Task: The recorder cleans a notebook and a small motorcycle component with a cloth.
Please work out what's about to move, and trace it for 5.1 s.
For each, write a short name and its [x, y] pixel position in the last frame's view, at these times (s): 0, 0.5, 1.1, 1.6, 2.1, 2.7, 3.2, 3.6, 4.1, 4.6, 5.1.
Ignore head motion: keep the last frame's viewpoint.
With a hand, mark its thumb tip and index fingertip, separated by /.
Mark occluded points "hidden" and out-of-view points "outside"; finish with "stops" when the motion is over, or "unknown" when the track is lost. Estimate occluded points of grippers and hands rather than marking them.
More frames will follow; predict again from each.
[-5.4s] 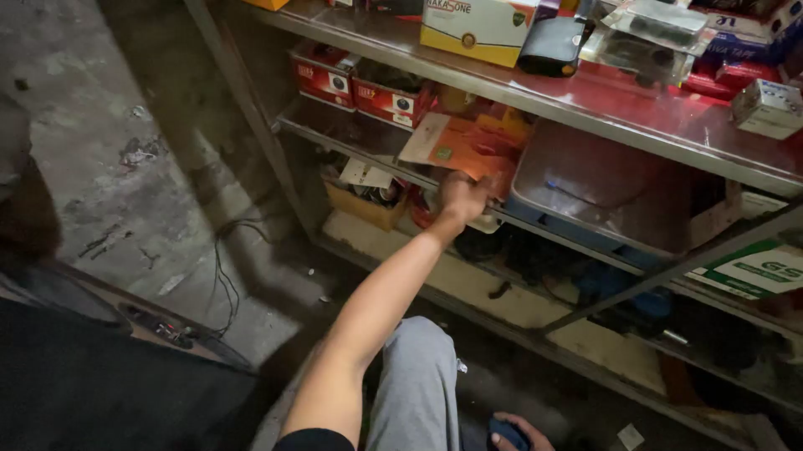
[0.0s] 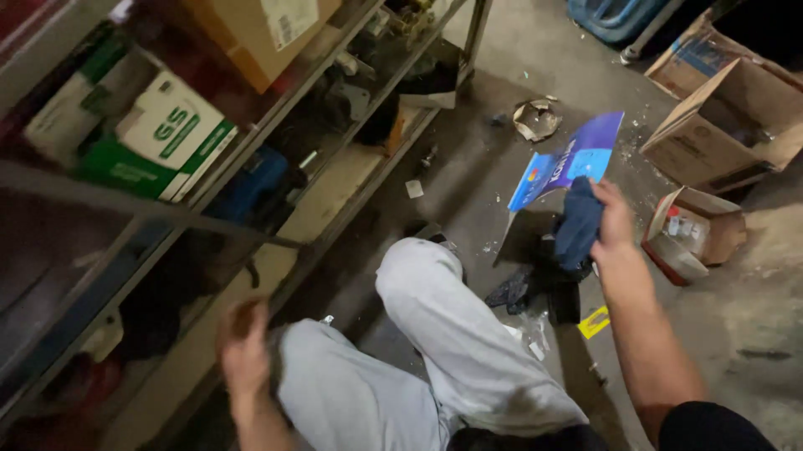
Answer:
blue Paperline notebook: [565, 169] [468, 113] [395, 188] [319, 299] [305, 332] [304, 332] [317, 336] [315, 347] [312, 382] [304, 376] [339, 368]
dark blue cloth: [577, 225] [504, 228] [486, 287] [528, 325] [447, 346] [430, 381] [417, 405] [420, 392] [431, 392] [426, 389] [315, 341]
left hand: [261, 311]/[259, 301] [434, 237]/[388, 194] [320, 251]/[320, 233] [236, 327]/[229, 302] [224, 358]/[227, 333] [227, 364]/[215, 334] [251, 351]/[267, 327] [223, 378]/[258, 333] outside/[198, 354] [184, 442]/[214, 338] [265, 376]/[264, 310]
right hand: [590, 183]/[583, 176] [505, 151]/[489, 138] [464, 214]/[437, 186] [489, 293]/[474, 264] [423, 348]/[389, 311] [410, 374]/[396, 327] [395, 380]/[384, 310] [401, 377]/[388, 322] [414, 379]/[393, 326] [404, 376]/[384, 330] [308, 306]/[307, 290]

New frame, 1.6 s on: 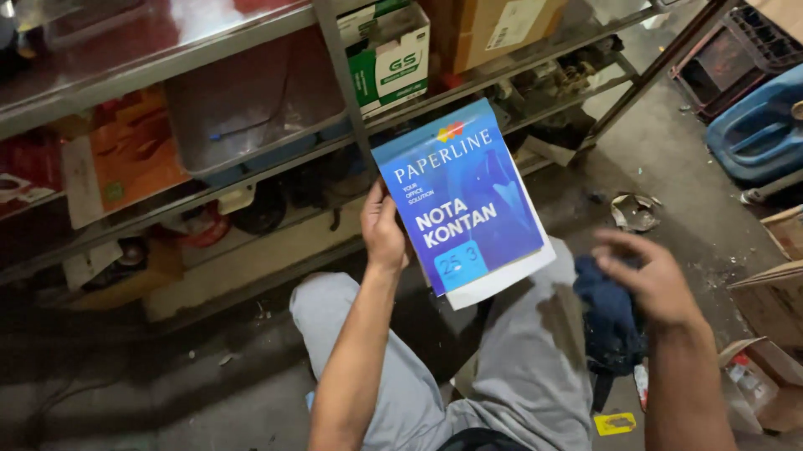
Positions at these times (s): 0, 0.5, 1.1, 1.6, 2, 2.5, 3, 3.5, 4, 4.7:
blue Paperline notebook: [462, 203] [422, 231] [417, 233] [423, 242] [420, 248] [416, 264] [407, 260] [429, 273] [417, 270] [412, 264]
dark blue cloth: [610, 316] [533, 296] [492, 326] [479, 332] [481, 328] [489, 334] [488, 328] [445, 229] [407, 228] [411, 227]
left hand: [395, 190]/[401, 169] [359, 215]/[370, 199] [354, 223]/[356, 198] [363, 230]/[385, 219] [346, 230]/[385, 215] [335, 252]/[362, 193] [316, 248]/[368, 193] [378, 245]/[395, 203] [371, 243]/[382, 206] [368, 243]/[373, 200]
right hand: [591, 273]/[584, 249] [516, 285]/[494, 251] [479, 311]/[485, 272] [473, 303]/[490, 247] [472, 308]/[482, 263] [481, 316]/[483, 269] [475, 308]/[475, 267] [459, 199]/[463, 189] [407, 240]/[394, 215] [412, 229]/[413, 212]

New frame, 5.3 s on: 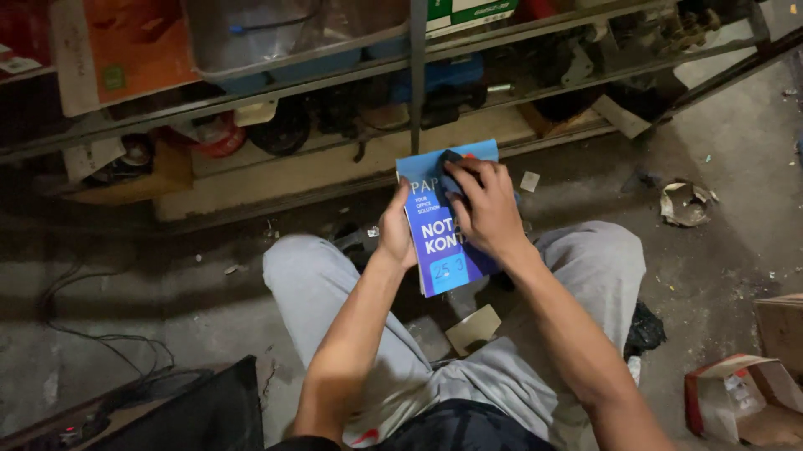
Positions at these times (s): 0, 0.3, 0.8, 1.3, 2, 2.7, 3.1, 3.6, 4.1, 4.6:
blue Paperline notebook: [449, 222] [457, 219] [456, 213] [459, 218] [458, 234] [446, 211] [461, 199] [443, 212] [456, 218] [471, 217]
dark blue cloth: [457, 178] [438, 203] [454, 180] [486, 169] [468, 194] [456, 209] [490, 184] [445, 192] [433, 224] [446, 207]
left hand: [402, 179]/[436, 179] [407, 187]/[427, 177] [407, 186]/[425, 179] [417, 188]/[437, 182] [437, 198]/[445, 191] [438, 216]/[440, 204] [435, 223]/[438, 207] [398, 193]/[414, 177] [398, 192]/[420, 178] [425, 202]/[438, 184]
right hand: [450, 198]/[449, 164] [436, 220]/[428, 185] [455, 196]/[452, 170] [479, 176]/[482, 159] [470, 188]/[473, 174] [460, 200]/[456, 185] [503, 163]/[504, 160] [452, 208]/[450, 185] [436, 223]/[430, 200] [443, 210]/[442, 184]

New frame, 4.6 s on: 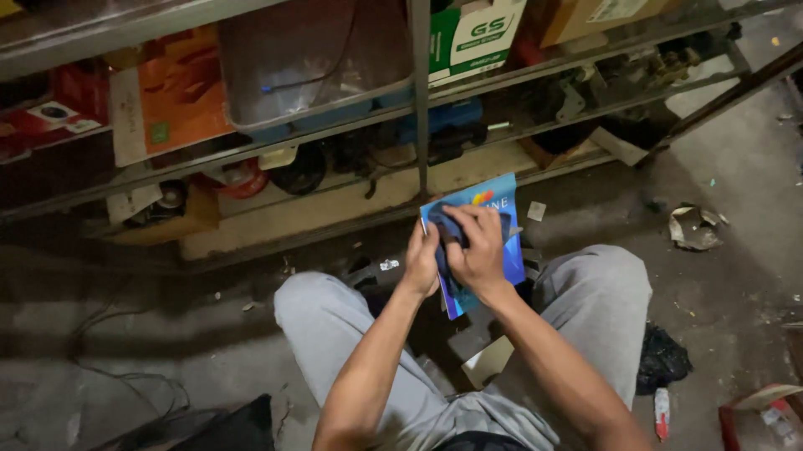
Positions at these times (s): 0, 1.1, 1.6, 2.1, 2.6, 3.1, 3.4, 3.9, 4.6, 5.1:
blue Paperline notebook: [474, 243] [430, 213] [408, 235] [445, 249] [442, 265] [442, 254] [434, 230] [428, 237] [451, 273] [408, 232]
dark blue cloth: [449, 232] [480, 224] [465, 259] [470, 221] [445, 226] [458, 227] [436, 273] [441, 227] [463, 207] [433, 265]
left hand: [430, 228]/[442, 212] [389, 211]/[384, 185] [350, 243]/[399, 204] [404, 234]/[441, 219] [411, 230]/[447, 216] [418, 224]/[448, 223] [394, 210]/[427, 201] [380, 219]/[421, 199] [395, 229]/[418, 217] [360, 227]/[390, 204]
right hand: [447, 235]/[445, 211] [472, 213]/[481, 196] [459, 235]/[451, 239] [460, 230]/[475, 202] [441, 251]/[428, 216] [450, 228]/[453, 191] [430, 270]/[410, 233] [436, 249]/[425, 210] [463, 216]/[460, 179] [420, 293]/[394, 261]

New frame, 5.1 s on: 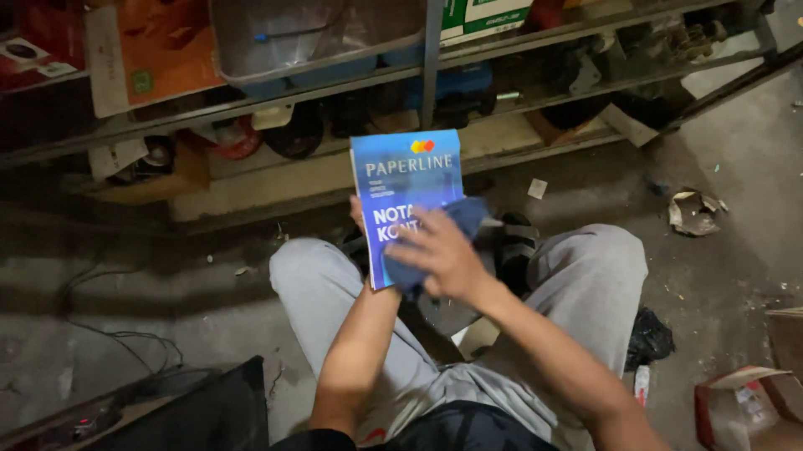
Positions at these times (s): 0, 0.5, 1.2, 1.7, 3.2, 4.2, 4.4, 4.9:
blue Paperline notebook: [409, 207] [422, 191] [430, 239] [439, 253] [457, 247] [445, 257] [441, 260] [433, 249]
dark blue cloth: [437, 241] [476, 203] [449, 220] [440, 214] [434, 257] [476, 200] [465, 227] [446, 229]
left hand: [360, 201]/[391, 177] [379, 180]/[386, 152] [441, 203]/[460, 190] [440, 205]/[473, 183] [415, 225]/[447, 209] [428, 222]/[466, 219] [413, 203]/[452, 197] [411, 208]/[441, 202]
right hand: [423, 270]/[396, 236] [465, 200]/[479, 169] [442, 220]/[450, 183] [442, 200]/[454, 169] [435, 257]/[428, 225] [480, 189]/[483, 169] [448, 221]/[453, 189] [427, 227]/[434, 191]

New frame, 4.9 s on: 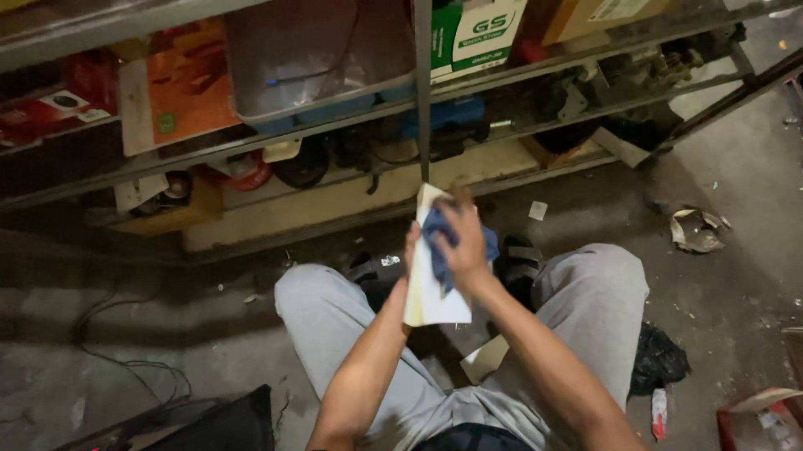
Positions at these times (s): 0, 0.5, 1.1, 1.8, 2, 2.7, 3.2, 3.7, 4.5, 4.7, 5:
blue Paperline notebook: [437, 263] [440, 278] [449, 284] [459, 297] [459, 296] [461, 291] [463, 266] [464, 298] [454, 264] [454, 267] [445, 259]
dark blue cloth: [447, 243] [452, 228] [472, 218] [484, 233] [484, 232] [480, 225] [487, 225] [469, 238] [473, 245] [462, 239] [474, 246]
left hand: [414, 224]/[443, 218] [423, 240]/[448, 241] [437, 259]/[472, 263] [470, 266]/[483, 250] [469, 263]/[483, 244] [463, 258]/[478, 270] [457, 249]/[462, 248] [455, 262]/[443, 248] [454, 266]/[444, 258] [455, 265]/[442, 262] [445, 263]/[437, 252]
right hand: [428, 241]/[433, 206] [449, 221]/[455, 192] [477, 194]/[476, 194] [493, 209]/[488, 206] [493, 208]/[491, 206] [476, 210]/[484, 208] [483, 200]/[493, 205] [460, 227]/[479, 226] [475, 217]/[484, 226] stops

